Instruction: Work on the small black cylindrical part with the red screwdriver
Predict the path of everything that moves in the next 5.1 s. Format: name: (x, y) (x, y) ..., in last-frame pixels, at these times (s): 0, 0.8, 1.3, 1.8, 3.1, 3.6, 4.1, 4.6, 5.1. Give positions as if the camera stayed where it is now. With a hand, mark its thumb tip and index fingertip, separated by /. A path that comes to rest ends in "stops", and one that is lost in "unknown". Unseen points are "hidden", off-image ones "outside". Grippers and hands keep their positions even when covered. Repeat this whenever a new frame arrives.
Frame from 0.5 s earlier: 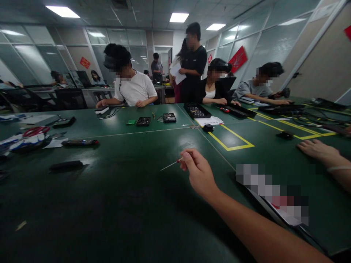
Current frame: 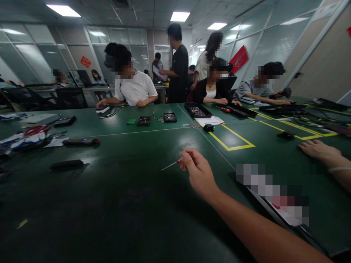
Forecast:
red screwdriver: (177, 162) (182, 153) (186, 153) (177, 161) (176, 168) (175, 168) (176, 168) (178, 160) (177, 161)
small black cylindrical part: hidden (138, 166) (157, 169) stops
right hand: (183, 153)/(179, 157) (181, 155)/(180, 152) (183, 154)/(182, 158) (180, 157)/(178, 157) (181, 160)/(175, 163) (180, 161)/(175, 166) (180, 159)/(176, 161) (186, 152)/(183, 156) (184, 154)/(181, 157)

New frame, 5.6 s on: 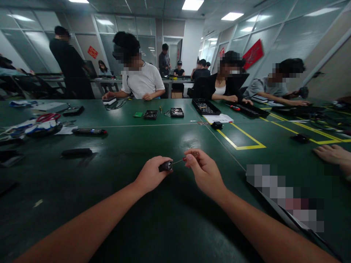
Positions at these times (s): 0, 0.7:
left hand: (171, 170)/(173, 162) (167, 164)/(168, 158)

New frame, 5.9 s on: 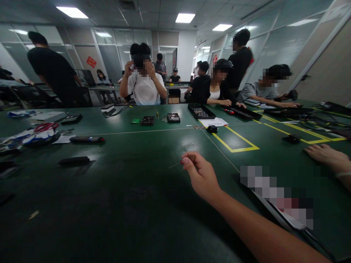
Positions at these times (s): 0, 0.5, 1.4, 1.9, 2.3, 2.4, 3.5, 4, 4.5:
red screwdriver: (182, 162) (182, 162) (190, 165) (185, 162) (184, 163) (185, 161) (184, 163) (184, 167) (184, 162)
small black cylindrical part: hidden (65, 181) (166, 165) (168, 170) stops
right hand: (183, 159)/(180, 160) (183, 159)/(180, 160) (193, 156)/(190, 160) (188, 158)/(186, 158) (189, 158)/(186, 158) (190, 157)/(187, 159) (191, 158)/(187, 157) (190, 159)/(183, 162) (191, 158)/(186, 153)

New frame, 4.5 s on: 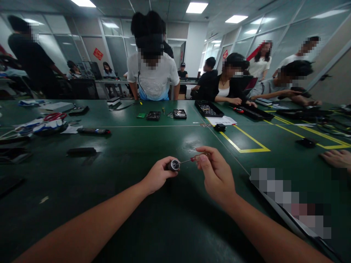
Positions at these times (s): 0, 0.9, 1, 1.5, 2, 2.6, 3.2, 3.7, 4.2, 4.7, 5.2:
left hand: (179, 175)/(179, 165) (179, 175)/(180, 166) (179, 175)/(180, 166) (180, 176)/(181, 167) (172, 168)/(177, 161) (174, 168)/(177, 159) stops
right hand: (200, 156)/(195, 150) (201, 155)/(196, 157) (202, 155)/(195, 159) (200, 155)/(195, 155) (204, 147)/(199, 151) (197, 153)/(193, 155) (197, 154)/(192, 158) (200, 152)/(194, 154) (202, 147)/(198, 151) (201, 150)/(196, 153) (198, 152)/(193, 152)

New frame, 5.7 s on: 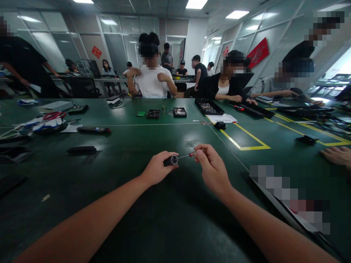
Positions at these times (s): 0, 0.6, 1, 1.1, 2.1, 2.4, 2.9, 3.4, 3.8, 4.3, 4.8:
right hand: (198, 150)/(193, 152) (199, 148)/(193, 155) (198, 149)/(194, 150) (201, 147)/(196, 150) (200, 148)/(193, 155) (196, 151)/(193, 150) (196, 149)/(191, 152) (197, 150)/(191, 156) (203, 144)/(198, 150) (202, 145)/(198, 148) (197, 148)/(193, 152)

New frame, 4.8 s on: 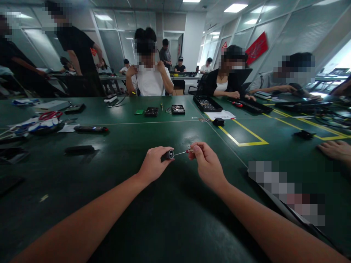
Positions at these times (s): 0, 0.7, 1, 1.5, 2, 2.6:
red screwdriver: (187, 151) (188, 150) (190, 151) (189, 151) (192, 146) (195, 144)
small black cylindrical part: (168, 156) (168, 156) (167, 156) (166, 154) (168, 156) (176, 159)
left hand: (172, 159)/(174, 151) (172, 160)/(174, 152) (171, 159)/(173, 150) (169, 158)/(171, 150) (170, 159)/(173, 150) (176, 163)/(179, 156)
right hand: (195, 145)/(190, 149) (198, 145)/(193, 147) (198, 145)/(193, 148) (196, 145)/(192, 148) (195, 145)/(195, 143) (197, 143)/(197, 142)

